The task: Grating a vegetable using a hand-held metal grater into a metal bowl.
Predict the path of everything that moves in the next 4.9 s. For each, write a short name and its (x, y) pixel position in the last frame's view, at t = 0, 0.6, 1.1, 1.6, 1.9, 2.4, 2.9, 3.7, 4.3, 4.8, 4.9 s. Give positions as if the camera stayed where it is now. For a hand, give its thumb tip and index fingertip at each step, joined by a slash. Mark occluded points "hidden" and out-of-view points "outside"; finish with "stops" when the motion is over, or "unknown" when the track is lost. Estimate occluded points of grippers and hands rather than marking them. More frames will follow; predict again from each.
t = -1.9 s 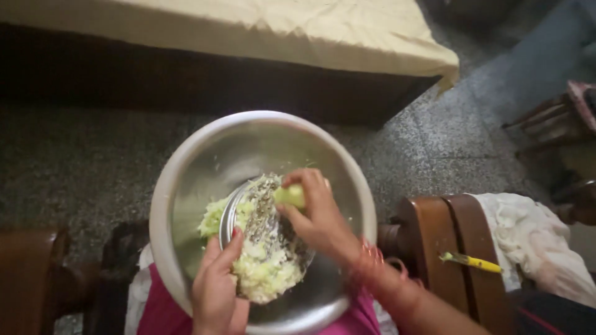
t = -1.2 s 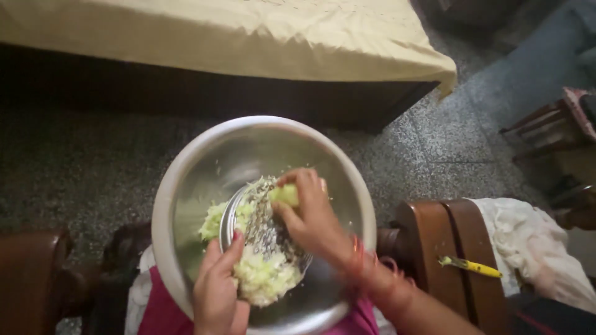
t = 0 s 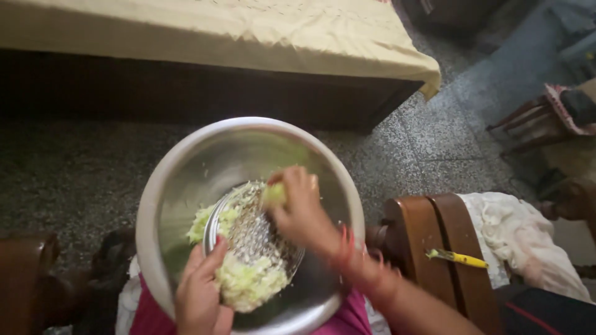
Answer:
round metal grater: (253, 242) (251, 247) (250, 243) (250, 237) (225, 184) (251, 147) (254, 191) (258, 229) (264, 231) (250, 226) (249, 235)
pale green vegetable piece: (275, 195) (268, 207) (267, 199) (284, 194) (297, 198) (311, 201) (326, 203) (279, 203) (277, 190) (245, 249) (265, 199)
left hand: (221, 243)/(229, 229) (222, 242)/(231, 230) (220, 241)/(228, 228) (222, 242)/(226, 225) (204, 216)/(209, 190) (223, 170)/(233, 159) (205, 184)/(221, 172) (225, 230)/(234, 215) (235, 229)/(239, 220) (222, 231)/(229, 221) (221, 232)/(228, 218)
right hand: (269, 214)/(270, 192) (260, 222)/(262, 200) (260, 217)/(264, 193) (280, 195)/(280, 180) (312, 184)/(301, 176) (273, 236)/(250, 209) (331, 196)/(314, 186) (273, 209)/(273, 194) (262, 207)/(264, 186) (245, 234)/(245, 211) (254, 223)/(254, 200)

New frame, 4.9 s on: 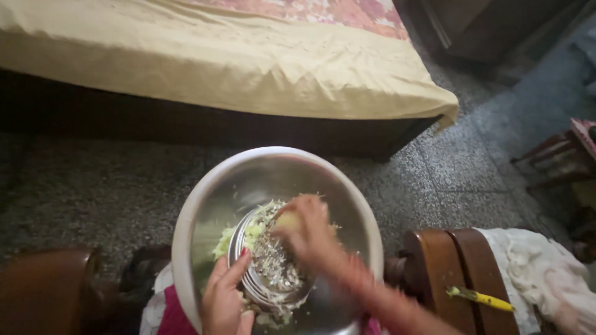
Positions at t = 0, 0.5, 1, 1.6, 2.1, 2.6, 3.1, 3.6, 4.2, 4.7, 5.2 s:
pale green vegetable piece: (289, 222) (272, 254) (289, 229) (270, 247) (289, 218) (266, 248) (290, 219) (266, 258) (275, 246) (273, 242) (292, 220)
left hand: (245, 252)/(252, 239) (239, 256)/(247, 243) (240, 258)/(248, 248) (242, 256)/(247, 244) (244, 257)/(249, 246) (238, 259)/(247, 249) (240, 259)/(250, 248) (241, 256)/(249, 249) (240, 258)/(248, 249) (237, 260)/(247, 250) (236, 262)/(245, 252)
right hand: (277, 246)/(278, 223) (276, 246)/(278, 230) (274, 246)/(273, 227) (268, 270)/(261, 249) (284, 227)/(282, 213) (259, 256)/(252, 244) (285, 225)/(283, 214) (273, 260)/(260, 243) (284, 246)/(276, 228) (267, 262)/(259, 251) (282, 230)/(280, 220)

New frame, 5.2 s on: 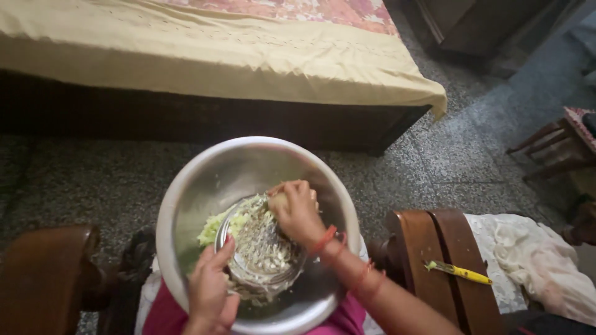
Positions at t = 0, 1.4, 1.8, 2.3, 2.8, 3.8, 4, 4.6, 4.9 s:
round metal grater: (261, 246) (265, 246) (258, 243) (266, 237) (264, 243) (260, 244) (262, 233) (258, 240) (257, 239)
pale green vegetable piece: (278, 202) (282, 204) (273, 205) (253, 256) (279, 205) (267, 203) (270, 201) (281, 196) (288, 200)
right hand: (270, 211)/(267, 202) (279, 210)/(276, 200) (269, 219)/(263, 206) (265, 241)/(255, 228) (268, 216)/(267, 206) (259, 213)/(258, 203) (248, 230)/(247, 219) (275, 207)/(280, 181) (277, 211)/(288, 187)

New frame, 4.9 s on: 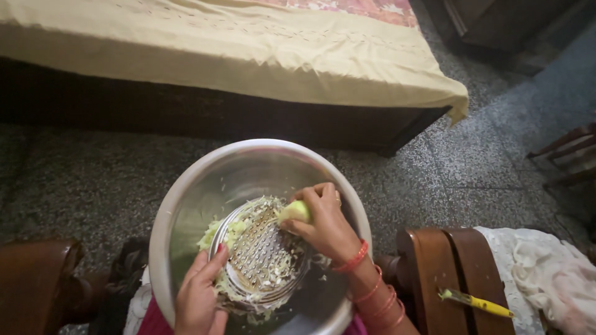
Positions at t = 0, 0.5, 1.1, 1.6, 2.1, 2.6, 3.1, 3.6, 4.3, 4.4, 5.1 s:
pale green vegetable piece: (295, 213) (273, 223) (271, 215) (251, 255) (273, 218) (245, 267) (283, 210) (252, 264) (251, 253) (251, 253) (244, 265)
left hand: (221, 251)/(233, 234) (226, 247)/(238, 234) (230, 248)/(241, 238) (230, 252)/(238, 243) (231, 251)/(241, 239) (229, 253)/(236, 243) (232, 254)/(240, 242) (234, 251)/(241, 242) (230, 251)/(239, 243) stops
right hand: (282, 225)/(296, 198) (260, 233)/(271, 214) (265, 226)/(272, 213) (245, 258)/(256, 245) (266, 230)/(275, 215) (251, 261)/(255, 249) (279, 219)/(285, 208) (261, 254)/(262, 234) (250, 254)/(259, 234) (251, 258)/(260, 240) (244, 263)/(251, 243)

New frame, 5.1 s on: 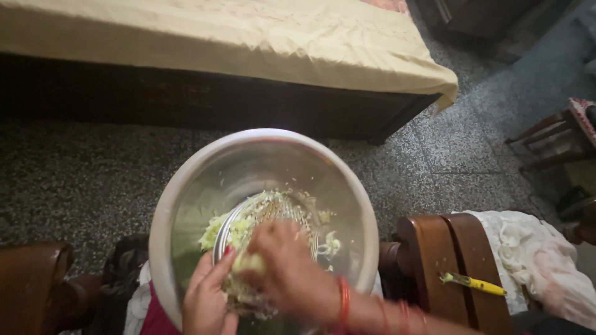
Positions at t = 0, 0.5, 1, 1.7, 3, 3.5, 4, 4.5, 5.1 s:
pale green vegetable piece: (249, 263) (283, 205) (244, 264) (252, 267) (273, 214) (247, 261) (294, 222) (313, 227) (271, 252)
right hand: (248, 261)/(255, 240) (270, 222)/(278, 207) (245, 250)/(256, 233) (250, 254)/(259, 236) (263, 222)/(275, 210) (248, 250)/(259, 232) (306, 206)/(291, 206) (296, 232)/(299, 201) (255, 252)/(265, 230)

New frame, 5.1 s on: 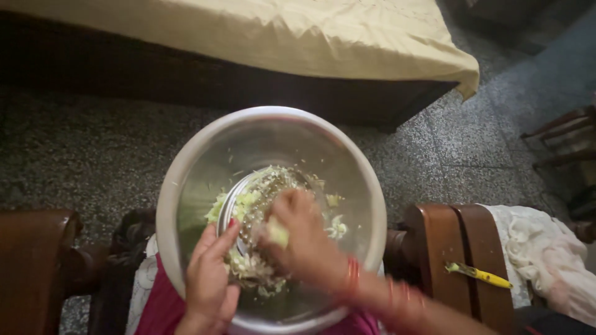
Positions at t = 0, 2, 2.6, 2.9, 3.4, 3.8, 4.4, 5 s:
round metal grater: (265, 223) hidden (272, 233) (271, 229) (268, 240) (266, 233) stops
pale green vegetable piece: (277, 232) hidden (272, 216) (257, 220) (291, 197) (264, 227) (291, 186) (273, 208)

